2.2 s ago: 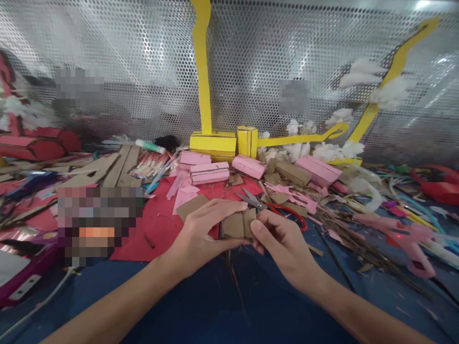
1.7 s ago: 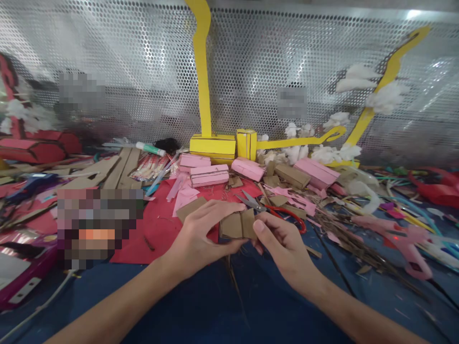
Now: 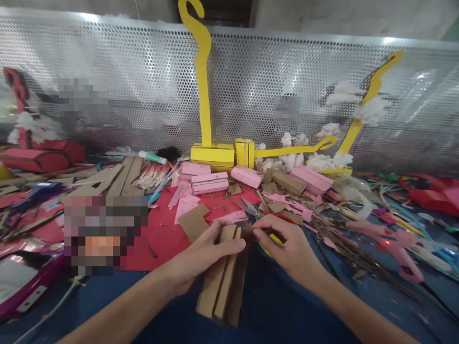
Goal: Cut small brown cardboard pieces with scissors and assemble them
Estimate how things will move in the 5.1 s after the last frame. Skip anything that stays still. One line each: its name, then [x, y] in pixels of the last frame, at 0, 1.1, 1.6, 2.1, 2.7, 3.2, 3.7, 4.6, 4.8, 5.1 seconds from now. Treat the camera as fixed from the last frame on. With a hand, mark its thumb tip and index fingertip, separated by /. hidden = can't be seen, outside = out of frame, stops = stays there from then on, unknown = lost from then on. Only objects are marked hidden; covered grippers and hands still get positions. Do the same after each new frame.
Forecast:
folded brown cardboard box: [224, 275] [213, 263] stops
small brown cardboard piece: [248, 232] [223, 213] [223, 213] [217, 222] stops
scissors with yellow and red handles: [261, 220] hidden [272, 222] [265, 235] stops
left hand: [245, 242]/[239, 231] [230, 216]/[230, 220] [228, 214]/[227, 224] [232, 222]/[233, 223] [231, 227]/[237, 226] [230, 226]/[235, 228] [231, 224]/[235, 230] [232, 227]/[236, 229] [232, 226]/[236, 231] [233, 226]/[239, 227]

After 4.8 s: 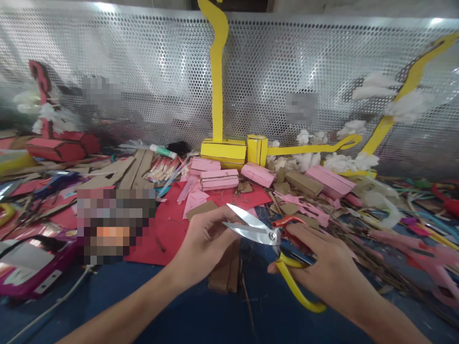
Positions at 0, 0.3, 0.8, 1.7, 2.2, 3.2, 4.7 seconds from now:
small brown cardboard piece: [229, 221] [230, 221] [233, 226] [229, 225] [232, 231] [234, 225] [235, 212]
left hand: [246, 227]/[250, 233] [247, 227]/[253, 228] [245, 231]/[253, 231] [245, 232]/[254, 232] [247, 237]/[256, 235] [249, 234]/[251, 234] [243, 217]/[243, 213]
right hand: [268, 261]/[279, 239] [269, 255]/[285, 241] [267, 259]/[283, 230] [266, 263]/[286, 246] [265, 262]/[282, 238] [266, 254]/[283, 233] [268, 246]/[282, 235]

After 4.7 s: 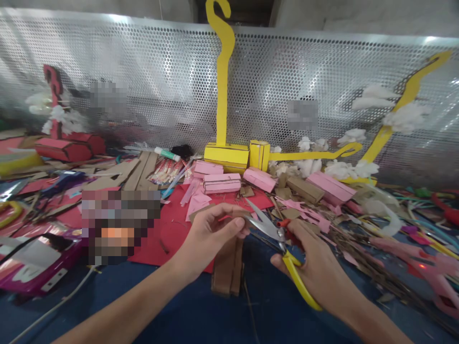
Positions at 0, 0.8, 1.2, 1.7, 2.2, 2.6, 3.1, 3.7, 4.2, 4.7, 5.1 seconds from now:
small brown cardboard piece: [239, 215] [238, 224] [238, 223] [237, 223] [236, 223] [234, 222] [236, 223] [238, 216] [238, 219] [237, 222] [234, 232]
scissors with yellow and red handles: [283, 240] [280, 249] [280, 248] [280, 248] [280, 249] [281, 248] [282, 245] [285, 243] [287, 239] [282, 241] [280, 250]
left hand: [247, 220]/[247, 217] [251, 231]/[248, 229] [249, 229]/[248, 229] [250, 231]/[248, 229] [251, 232]/[248, 230] [251, 231]/[248, 229] [248, 229]/[249, 228] [237, 223]/[238, 214] [175, 208]/[175, 200] [251, 228]/[256, 230] [245, 238]/[254, 240]
right hand: [270, 251]/[284, 240] [266, 262]/[282, 239] [266, 261]/[282, 239] [265, 261]/[286, 250] [266, 265]/[287, 254] [267, 260]/[291, 255] [268, 257]/[292, 250] [271, 252]/[286, 241] [273, 247]/[290, 240] [269, 253]/[287, 240] [265, 265]/[289, 253]

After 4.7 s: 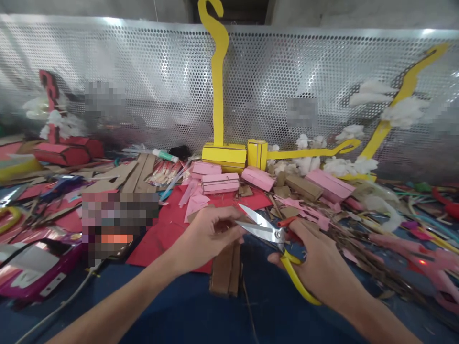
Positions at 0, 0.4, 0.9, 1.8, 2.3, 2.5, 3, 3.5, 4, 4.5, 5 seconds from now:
small brown cardboard piece: [235, 222] [231, 232] [231, 233] [225, 239] [226, 237] [225, 237] stops
scissors with yellow and red handles: [280, 240] [278, 249] [279, 252] [279, 253] [278, 250] [277, 251] stops
left hand: [248, 228]/[253, 229] [242, 238]/[251, 240] [241, 240]/[250, 241] [246, 244]/[256, 247] [245, 241]/[252, 250] [244, 242]/[253, 250] [247, 244]/[257, 250] [248, 244]/[257, 248] [249, 248]/[261, 250] [249, 247]/[257, 252] [249, 245]/[261, 245]
right hand: [267, 252]/[286, 238] [263, 265]/[287, 251] [263, 267]/[288, 257] [265, 270]/[283, 252] [266, 260]/[281, 242] [264, 261]/[282, 246] [264, 267]/[281, 251] [264, 265]/[280, 250] [263, 268]/[281, 253] [262, 264]/[279, 243] [263, 270]/[280, 251]

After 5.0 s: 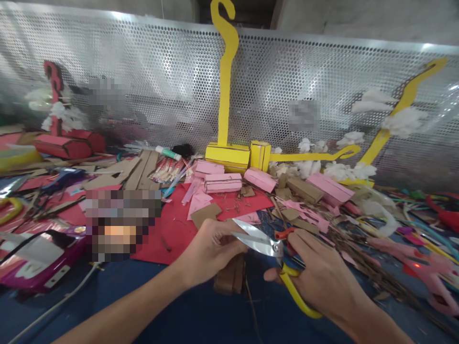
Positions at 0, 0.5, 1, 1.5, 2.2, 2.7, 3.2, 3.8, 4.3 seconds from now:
small brown cardboard piece: [229, 238] [244, 224] [245, 212] [247, 222] [236, 224] [230, 234] [229, 235] [230, 236] [238, 216]
scissors with yellow and red handles: [279, 252] [288, 237] [287, 236] [285, 240] [280, 242] [276, 248] [275, 250] [278, 247] [290, 234]
left hand: [255, 244]/[266, 243] [251, 227]/[256, 231] [243, 214]/[253, 208] [252, 231]/[254, 212] [246, 229]/[238, 213] [238, 237]/[233, 227] [237, 237]/[231, 230] [242, 235]/[234, 230] [245, 223]/[246, 208]
right hand: [267, 268]/[283, 251] [273, 243]/[288, 230] [276, 240]/[288, 236] [270, 244]/[291, 247] [264, 253]/[282, 243] [259, 260]/[278, 242] [260, 262]/[279, 251] [266, 253]/[284, 255] [278, 236]/[291, 238]

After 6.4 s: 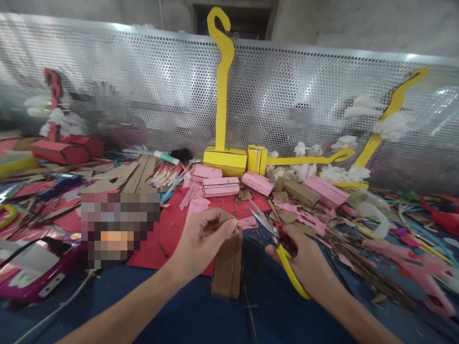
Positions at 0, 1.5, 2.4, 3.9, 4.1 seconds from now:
folded brown cardboard box: [227, 264] [227, 264] [227, 223] [247, 246] [247, 247]
small brown cardboard piece: [231, 226] [264, 235] [273, 230] [267, 245] [266, 247]
scissors with yellow and red handles: [277, 240] [289, 251] stops
left hand: [237, 220]/[235, 234] [249, 267]/[259, 229] [238, 246]/[236, 201] [248, 258]/[258, 227] [247, 258]/[257, 229]
right hand: [266, 241]/[284, 247] [275, 234]/[275, 242] [278, 231]/[277, 234] [273, 244]/[279, 263] [270, 246]/[277, 265]

